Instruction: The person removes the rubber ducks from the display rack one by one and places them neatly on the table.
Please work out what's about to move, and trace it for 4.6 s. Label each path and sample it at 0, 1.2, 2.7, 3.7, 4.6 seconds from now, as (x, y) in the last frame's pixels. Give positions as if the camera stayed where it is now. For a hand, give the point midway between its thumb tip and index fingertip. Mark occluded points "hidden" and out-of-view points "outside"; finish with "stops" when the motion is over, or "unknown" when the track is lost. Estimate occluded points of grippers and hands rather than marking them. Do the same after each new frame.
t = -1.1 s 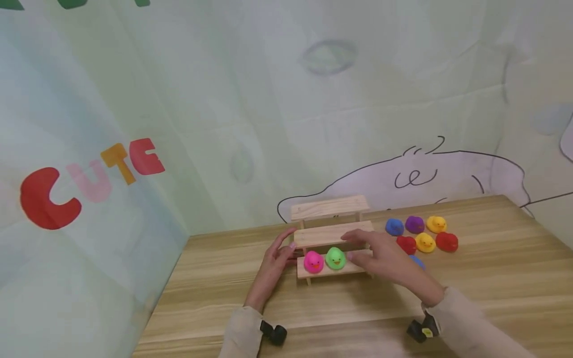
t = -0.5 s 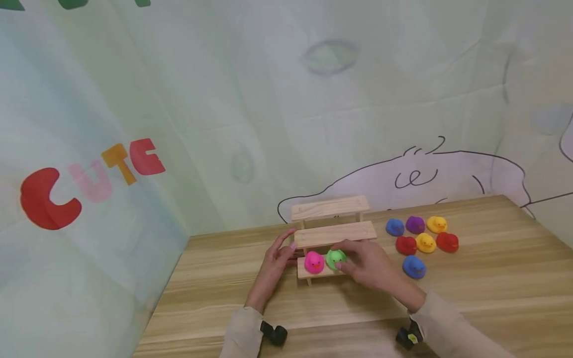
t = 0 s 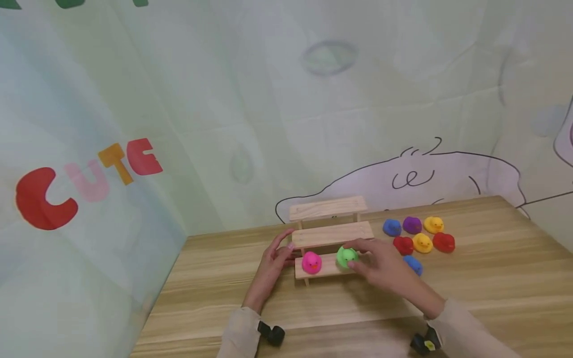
green rubber duck: (346, 258) (427, 254) hidden (437, 261) (437, 261)
pink rubber duck: (312, 263) (312, 263) (312, 263) (311, 263) (367, 241)
right hand: (335, 254) (414, 252) (376, 244) (299, 260) (355, 240)

